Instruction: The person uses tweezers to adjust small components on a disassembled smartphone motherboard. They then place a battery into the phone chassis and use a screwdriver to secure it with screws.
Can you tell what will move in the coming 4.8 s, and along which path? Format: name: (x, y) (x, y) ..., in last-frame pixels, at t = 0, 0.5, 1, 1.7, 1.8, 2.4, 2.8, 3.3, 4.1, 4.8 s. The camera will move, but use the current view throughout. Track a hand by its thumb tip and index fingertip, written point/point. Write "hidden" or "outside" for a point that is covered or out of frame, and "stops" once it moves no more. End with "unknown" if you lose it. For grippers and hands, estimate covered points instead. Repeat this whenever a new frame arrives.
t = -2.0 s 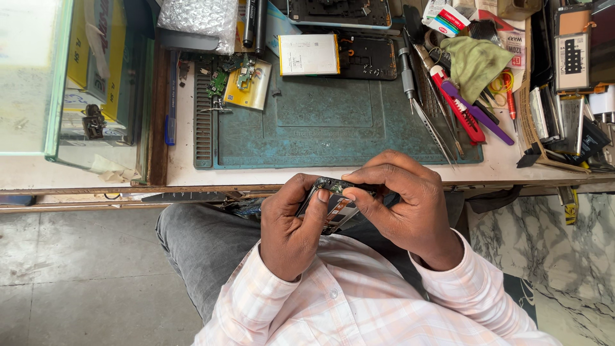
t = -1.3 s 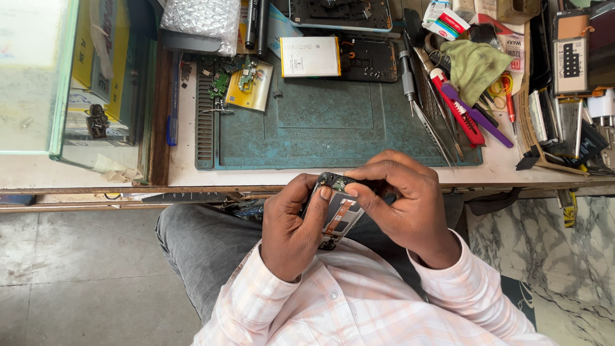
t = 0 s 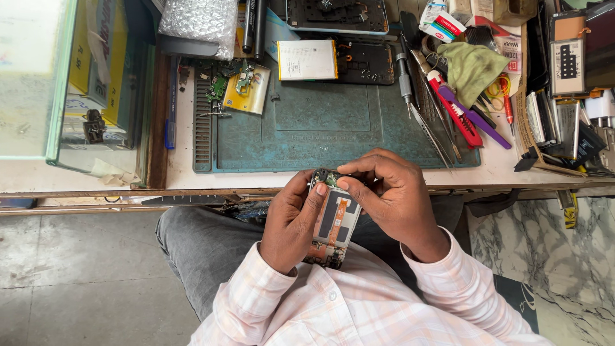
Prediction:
metal tweezers: (430, 133) (429, 131) (461, 121) (378, 183) (375, 182) (375, 182) (373, 183) (371, 187) (366, 193) (380, 175)
left hand: (322, 185)/(333, 175) (319, 186)/(329, 180) (318, 184)/(331, 181) (325, 187)/(334, 188) (326, 187)/(331, 194) (327, 188)/(331, 197) (320, 185)/(331, 190) (317, 187)/(329, 190) (316, 188)/(328, 191) (304, 187)/(324, 181)
right hand: (341, 183)/(342, 171) (428, 147)/(440, 125) (448, 133)/(446, 129) (349, 182)/(350, 178) (347, 185)/(348, 179) (347, 187)/(347, 180) (345, 186)/(346, 180) (341, 193)/(345, 184) (336, 196)/(340, 186) (362, 174)/(355, 156)

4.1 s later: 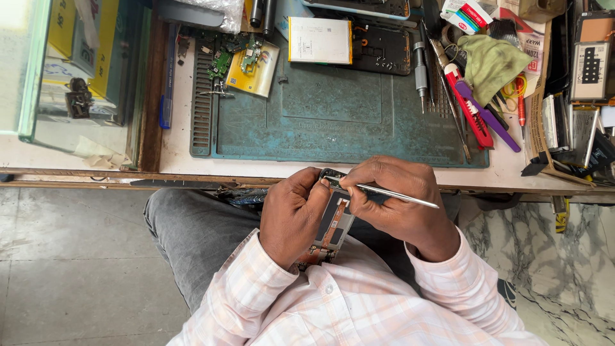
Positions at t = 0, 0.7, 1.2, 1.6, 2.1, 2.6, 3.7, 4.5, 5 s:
opened smartphone chassis: (330, 217) (330, 219) (329, 222) (330, 218) (331, 223) (331, 222) (330, 223) (336, 153) (338, 125)
metal tweezers: (382, 191) (403, 170) (378, 181) (387, 200) (389, 210) (386, 216) (395, 204) (468, 129) (465, 121)
left hand: (323, 179)/(334, 183) (311, 177)/(332, 173) (301, 176)/(323, 171) (305, 190)/(318, 195) (305, 198)/(315, 192) (304, 199)/(319, 196) (308, 189)/(324, 188) (349, 117)/(358, 107) (370, 108)/(375, 102)
right hand: (345, 190)/(351, 180) (378, 170)/(370, 149) (346, 183)/(347, 163) (358, 191)/(357, 181) (358, 202)/(360, 193) (358, 208)/(359, 198) (363, 195)/(368, 184) (441, 129)/(431, 115) (435, 119)/(434, 112)

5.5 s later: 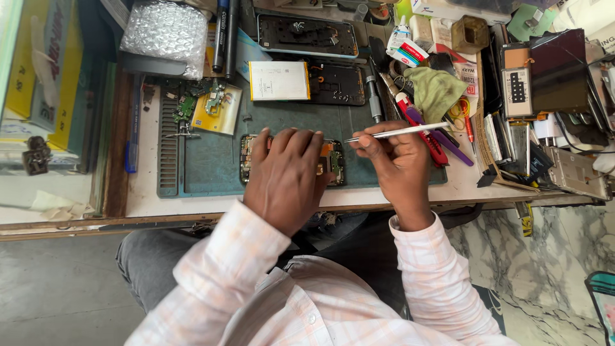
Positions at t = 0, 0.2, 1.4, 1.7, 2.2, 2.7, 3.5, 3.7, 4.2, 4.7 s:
metal tweezers: (397, 132) (386, 127) (384, 131) (382, 143) (388, 129) stops
left hand: (332, 177)/(318, 132) (339, 188)/(316, 140) (342, 191)/(317, 143) (341, 189)/(316, 143) (342, 190)/(316, 144) (341, 191)/(317, 143) (345, 191)/(326, 138) (345, 192)/(325, 138) (337, 209)/(325, 140) (319, 218)/(323, 142)
right hand: (364, 137)/(368, 130) (354, 137)/(359, 131) (347, 139)/(354, 136) (345, 144)/(353, 142) (354, 136)/(358, 134) (352, 138)/(358, 134) (349, 140)/(354, 136) stops

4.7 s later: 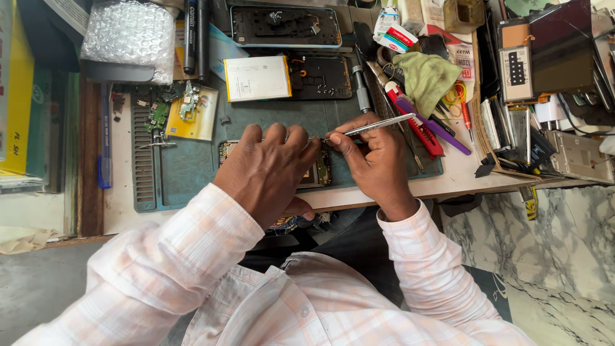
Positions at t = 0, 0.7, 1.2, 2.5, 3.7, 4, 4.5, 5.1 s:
left hand: (306, 222)/(306, 142) (307, 223)/(310, 141) (308, 222)/(308, 140) (331, 209)/(299, 141) (310, 240)/(314, 134) (305, 239)/(315, 132) (306, 239)/(315, 133) (307, 232)/(314, 134)

